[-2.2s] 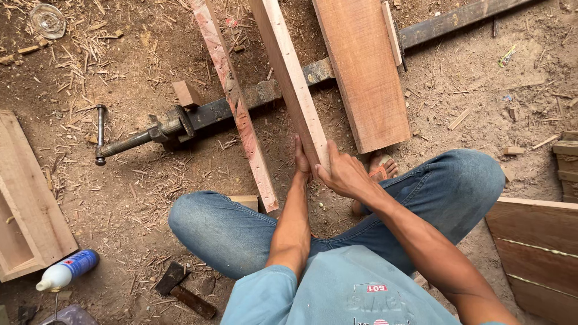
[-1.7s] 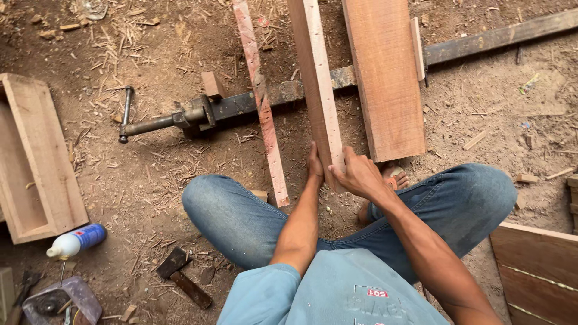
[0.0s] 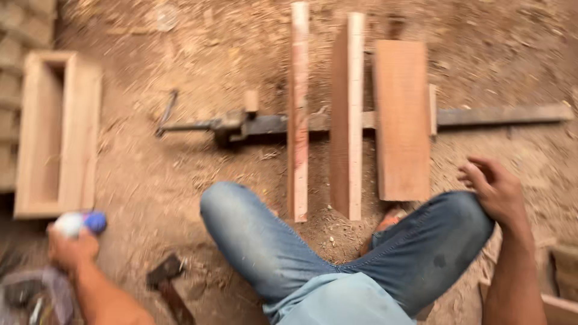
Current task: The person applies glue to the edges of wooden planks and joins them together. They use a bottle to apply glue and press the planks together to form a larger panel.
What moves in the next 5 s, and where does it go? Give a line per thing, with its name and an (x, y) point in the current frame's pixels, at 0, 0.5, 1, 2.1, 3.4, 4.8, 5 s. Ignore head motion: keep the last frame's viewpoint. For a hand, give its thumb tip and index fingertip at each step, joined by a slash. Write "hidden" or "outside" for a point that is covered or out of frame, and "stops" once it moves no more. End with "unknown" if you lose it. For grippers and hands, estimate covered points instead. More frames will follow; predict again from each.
glue bottle with blue label: (79, 223) hidden hidden (391, 116) (397, 98) (393, 114) (399, 109)
glue-crusted nail stopper: hidden hidden hidden (367, 144) (370, 116) (388, 118) (388, 113)
right hand: (471, 167)/(468, 160) (486, 172)/(486, 163) (393, 162)/(394, 139) (361, 143)/(358, 85) (362, 122)/(387, 77) (363, 133)/(387, 90) (364, 133)/(392, 87)

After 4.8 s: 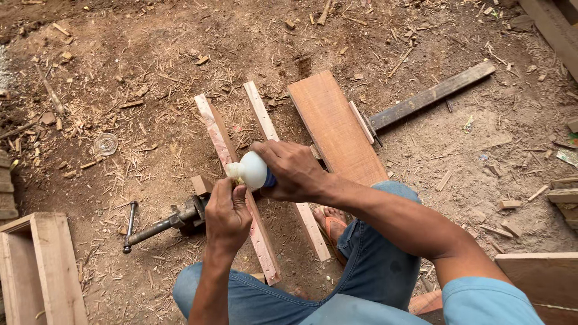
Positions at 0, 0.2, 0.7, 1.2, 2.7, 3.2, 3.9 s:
glue bottle with blue label: (255, 172) (255, 167) (251, 169) (233, 218) (255, 211) (251, 225) (259, 265)
glue-crusted nail stopper: (237, 184) (236, 179) (235, 184) (220, 240) (172, 234) stops
left hand: (243, 183)/(238, 180) (243, 183)/(238, 185) (223, 173)/(225, 173) (229, 234)/(208, 214) (192, 231)/(167, 224) (186, 232)/(162, 234) (187, 234)/(172, 236)
right hand: (254, 189)/(252, 147) (254, 189)/(254, 144) (246, 190)/(244, 145) (242, 233)/(221, 196) (260, 231)/(239, 199) (271, 241)/(240, 214) (278, 264)/(243, 255)

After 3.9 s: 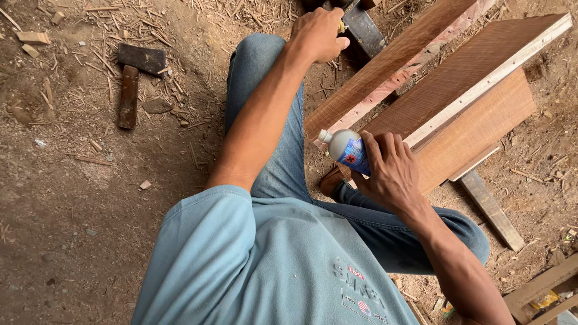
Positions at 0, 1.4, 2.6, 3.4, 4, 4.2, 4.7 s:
glue bottle with blue label: (350, 150) (501, 43) outside (553, 3) (503, 44) (491, 54) (464, 80)
glue-crusted nail stopper: (341, 27) (346, 34) (328, 54) (351, 44) (357, 47) (358, 48) (363, 45)
left hand: (344, 42)/(335, 22) (349, 44)/(340, 30) (331, 65)/(323, 38) (355, 57)/(345, 33) (360, 61)/(352, 34) (361, 60)/(353, 36) (364, 58)/(357, 35)
right hand: (353, 170)/(364, 131) (482, 74)/(527, 43) outside (525, 35)/(573, 8) (484, 72)/(520, 39) (474, 82)/(508, 51) (450, 106)/(480, 74)

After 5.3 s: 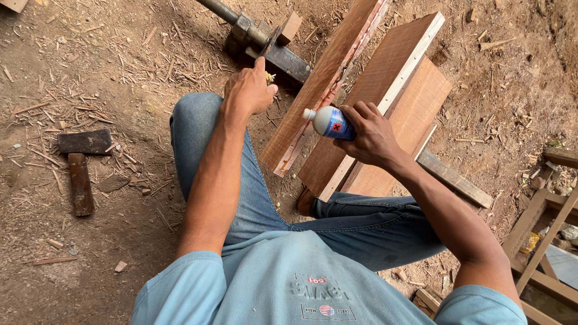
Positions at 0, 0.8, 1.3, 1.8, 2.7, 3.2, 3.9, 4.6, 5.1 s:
glue bottle with blue label: (332, 123) (305, 162) (334, 128) (351, 182) (372, 164) (424, 96) (469, 44) (447, 68) (405, 131)
glue-crusted nail stopper: (269, 78) (273, 76) (274, 78) (279, 81) (279, 82) (276, 74) (273, 66) (282, 68) (288, 86)
left hand: (272, 88)/(258, 65) (275, 86)/(261, 53) (275, 88)/(263, 60) (280, 92)/(271, 66) (284, 94)/(272, 62) (284, 84)/(268, 55) (281, 76)/(263, 48) (280, 80)/(273, 51) (282, 96)/(280, 68)
right hand: (336, 144)/(341, 109) (313, 180)/(314, 146) (328, 153)/(342, 118) (354, 203)/(356, 168) (376, 182)/(384, 155) (420, 116)/(439, 94) (456, 57)/(482, 33) (439, 88)/(460, 70) (401, 150)/(415, 125)

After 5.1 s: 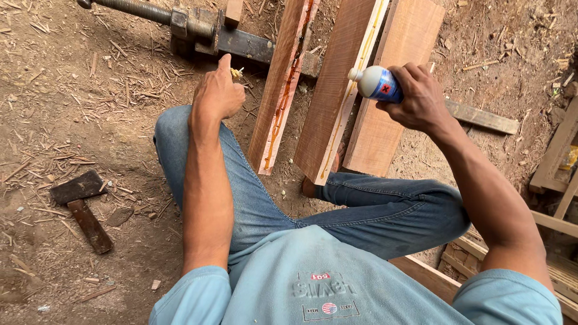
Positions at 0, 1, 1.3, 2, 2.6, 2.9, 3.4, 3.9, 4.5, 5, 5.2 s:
glue bottle with blue label: (379, 84) (331, 181) (351, 134) outside outside outside (456, 113) (435, 107) (424, 110) (391, 114) (355, 127)
glue-crusted nail stopper: (236, 73) (233, 69) (231, 70) (203, 71) (194, 78) (223, 59) (341, 84) (446, 87) (411, 107) (369, 103) hidden
left hand: (232, 87)/(222, 55) (228, 84)/(219, 50) (229, 84)/(219, 52) (210, 81)/(190, 52) (197, 86)/(181, 61) (223, 63)/(220, 56) (340, 86)/(340, 78) (458, 95)/(458, 90) (423, 113)/(413, 109) (374, 109)/(381, 71) (358, 126)/(356, 103)
right hand: (380, 107)/(390, 74) (340, 199)/(338, 166) (356, 154)/(362, 123) (405, 17)/outside outside outside (451, 135)/(461, 90) (415, 127)/(456, 77) (398, 137)/(469, 87) (375, 140)/(434, 91) (346, 150)/(382, 97)

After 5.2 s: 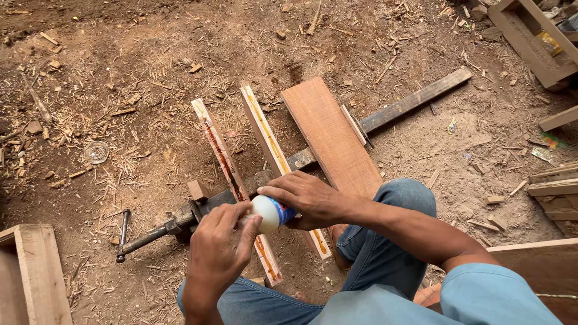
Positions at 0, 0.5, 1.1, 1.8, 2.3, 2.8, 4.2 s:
wooden plank with pale edge: (284, 172) (284, 172) (284, 172) (284, 172) (284, 172) (265, 173) (265, 173)
glue bottle with blue label: (271, 212) (131, 302) outside outside stops
left hand: (256, 220)/(248, 207) (114, 323)/outside outside outside (259, 208)/(261, 198) (262, 221)/(279, 223) (271, 210)/(271, 229)
right hand: (287, 224)/(261, 189) (277, 197)/(270, 160) (286, 151)/(285, 136) (298, 143)/(297, 132) (355, 168)/(352, 158) (362, 194)/(364, 184) (362, 184)/(361, 179)

